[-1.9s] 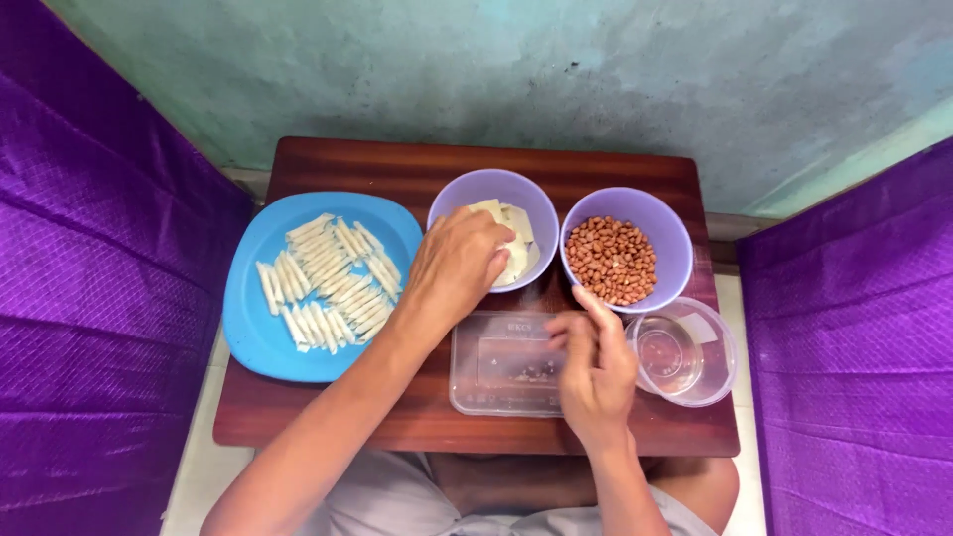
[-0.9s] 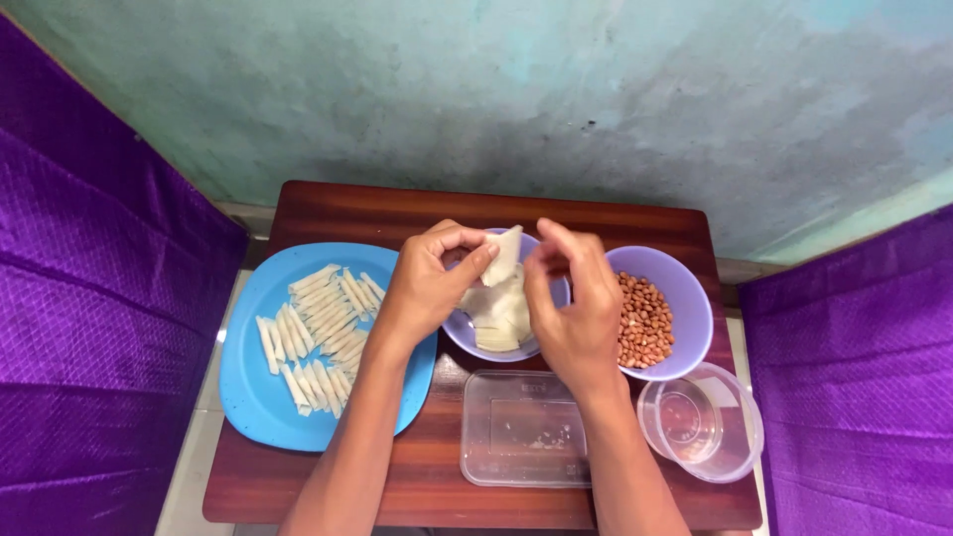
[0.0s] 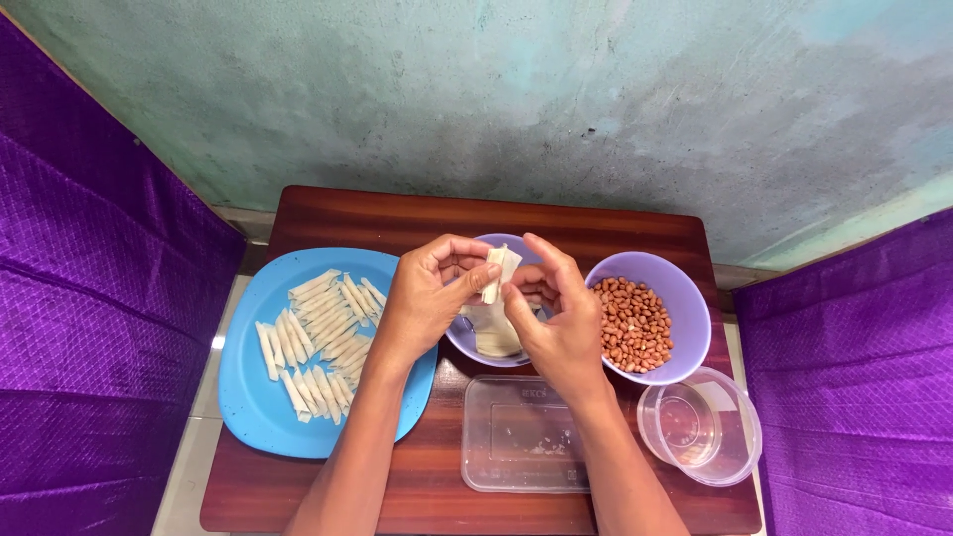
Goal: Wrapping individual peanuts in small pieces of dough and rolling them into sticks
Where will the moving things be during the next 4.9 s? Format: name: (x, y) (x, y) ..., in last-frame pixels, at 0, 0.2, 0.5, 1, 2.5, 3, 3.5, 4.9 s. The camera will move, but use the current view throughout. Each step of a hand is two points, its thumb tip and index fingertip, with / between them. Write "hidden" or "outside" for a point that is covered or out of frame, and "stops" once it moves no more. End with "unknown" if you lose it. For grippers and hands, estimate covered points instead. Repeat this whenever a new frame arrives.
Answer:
small white dough wrapper: (508, 268) (517, 273) (541, 274) (529, 298) (487, 387) (538, 430) stops
left hand: (497, 269)/(490, 250) (488, 263)/(484, 243) (483, 263)/(483, 241) (504, 263)/(519, 263) (482, 400)/(507, 341) (527, 445)/(518, 396) (524, 442)/(529, 413) (543, 511)/(542, 436)
right hand: (506, 291)/(527, 236) (530, 287)/(546, 235) (568, 275)/(561, 243) (563, 268)/(561, 245) (526, 361)/(506, 323) (548, 433)/(562, 398) (557, 432)/(558, 412) (591, 436)/(579, 435)

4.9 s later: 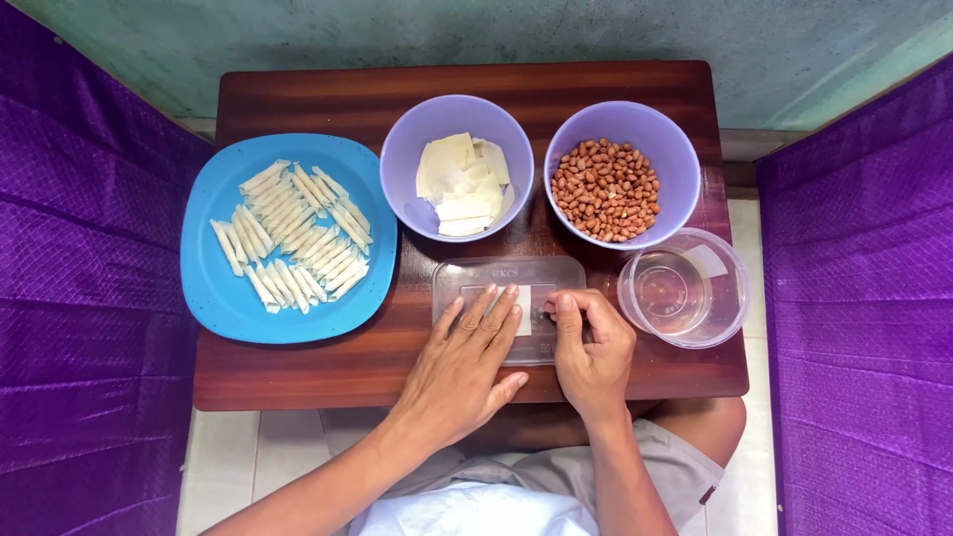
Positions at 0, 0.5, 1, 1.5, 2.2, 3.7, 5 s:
left hand: (519, 377)/(515, 307) (521, 363)/(513, 302) (564, 240)/(583, 197) (571, 235)/(584, 223) (574, 232)/(588, 220) stops
right hand: (561, 300)/(551, 301) (564, 305)/(596, 359) (596, 214)/(593, 161) (619, 175)/(607, 161) (619, 197)/(610, 186) (643, 157)/(635, 164) (651, 160)/(637, 167)

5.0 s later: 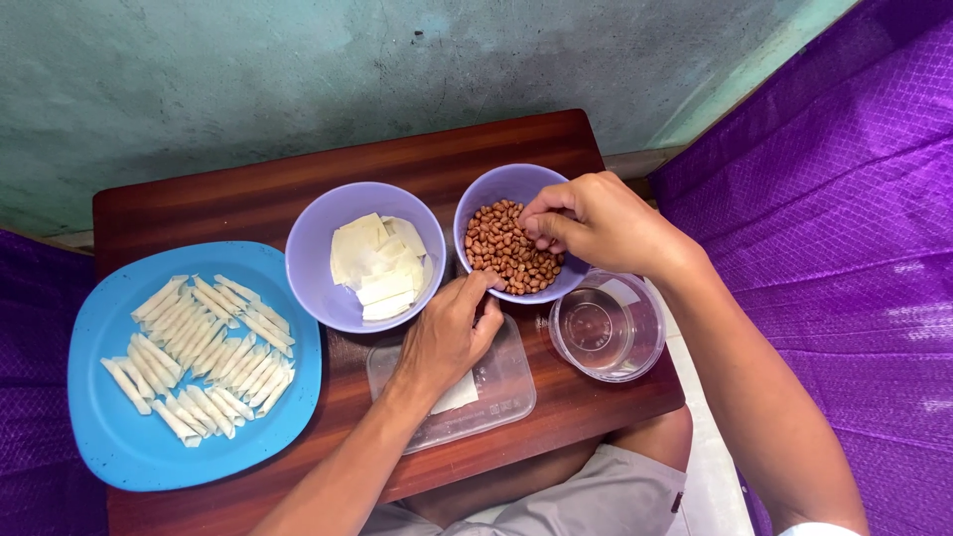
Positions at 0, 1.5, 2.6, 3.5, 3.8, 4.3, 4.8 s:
single peanut: (524, 229) (456, 417) (446, 417) hidden hidden hidden hidden
left hand: (487, 304)/(500, 291) (420, 432)/(427, 418) (443, 424)/(441, 424) (445, 425)/(442, 421) stops
right hand: (534, 224)/(524, 232) (462, 421)/(452, 422) (453, 412)/(443, 411) (458, 418)/(449, 415) (460, 418)/(450, 416) (454, 420)/(449, 418) (450, 415)/(454, 414)

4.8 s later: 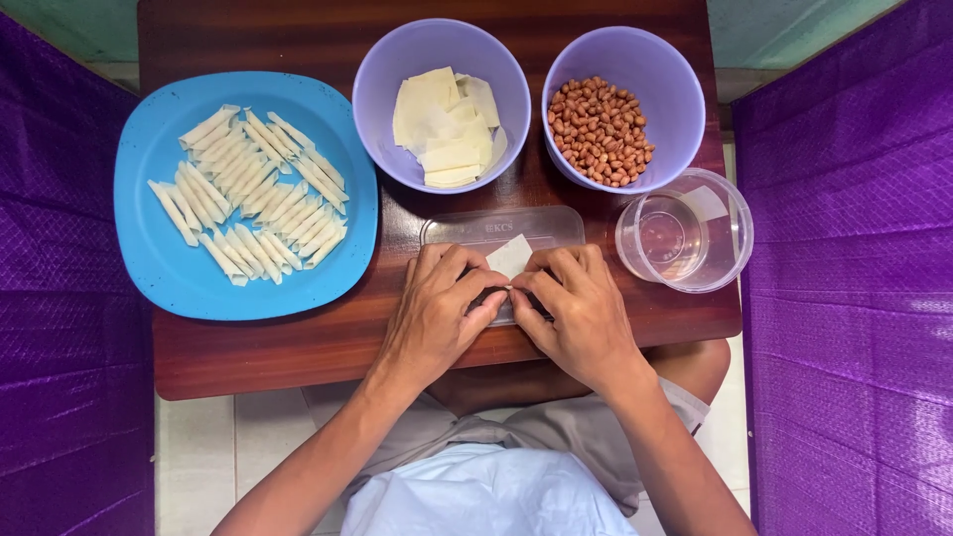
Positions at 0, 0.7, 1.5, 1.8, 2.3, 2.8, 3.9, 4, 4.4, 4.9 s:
left hand: (503, 296)/(504, 287) (503, 289)/(498, 290) (503, 285)/(500, 281) (505, 284)/(500, 280) (507, 283)/(502, 279) (506, 281)/(501, 277) (505, 279)/(504, 271) stops
right hand: (513, 287)/(517, 286) (516, 284)/(513, 282) (511, 279)/(513, 279) (512, 281)/(514, 279) (515, 279)/(515, 279) (514, 274)/(516, 274) (514, 271)/(516, 269) stops

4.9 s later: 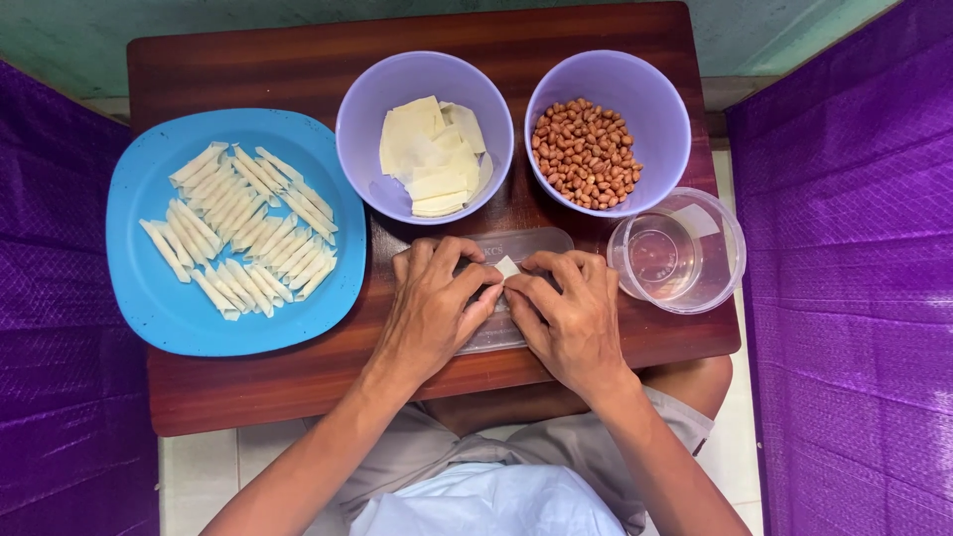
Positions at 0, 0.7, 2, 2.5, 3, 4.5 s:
small white dough wrapper: (505, 270) (499, 270) (563, 320) (625, 299) stops
left hand: (499, 293)/(496, 285) (486, 291)/(486, 277) (567, 334)/(563, 350) (630, 298)/(622, 318) stops
right hand: (506, 287)/(506, 285) (506, 282)/(503, 273) (605, 342)/(603, 322) (722, 280)/(680, 271) (718, 274)/(678, 276) (736, 322)/(692, 321)

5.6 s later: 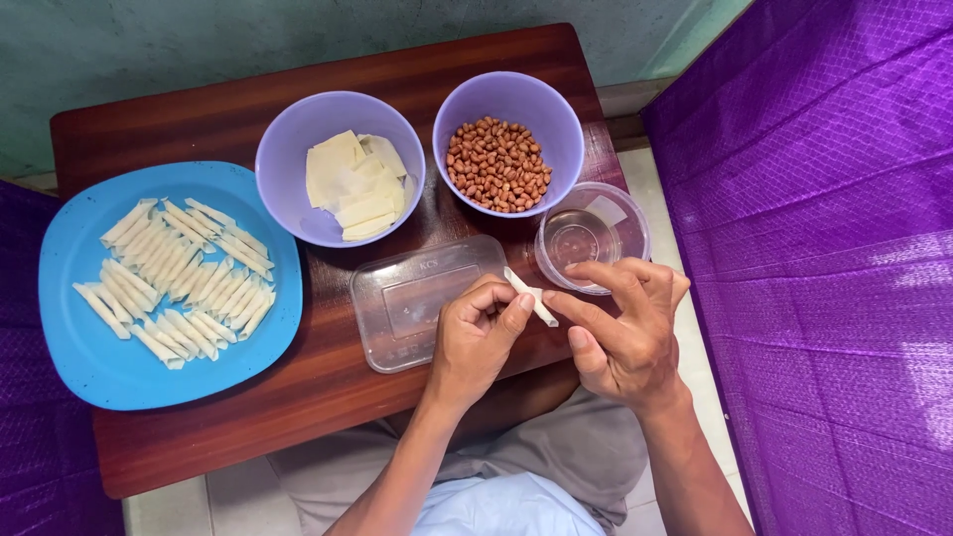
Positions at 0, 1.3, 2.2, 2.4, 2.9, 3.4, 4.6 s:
small white dough wrapper: (530, 296) (477, 320) (119, 271) (129, 262) (109, 283) hidden hidden
pale yellow dough square: (335, 155) (335, 155) (335, 155) (335, 155) (335, 155) (335, 155) (321, 172)
left hand: (535, 297)/(530, 317) (485, 331)/(468, 328) (57, 341)/(54, 352) (62, 341)/(61, 348) (67, 346)/(64, 352) (139, 291)/(122, 268) (286, 203)/(286, 161)
right hand: (571, 332)/(543, 297) (502, 335)/(518, 267) (155, 276)/(99, 231) (169, 269)/(111, 227) (146, 271)/(108, 231) (359, 185)/(329, 172) (343, 199)/(313, 173)

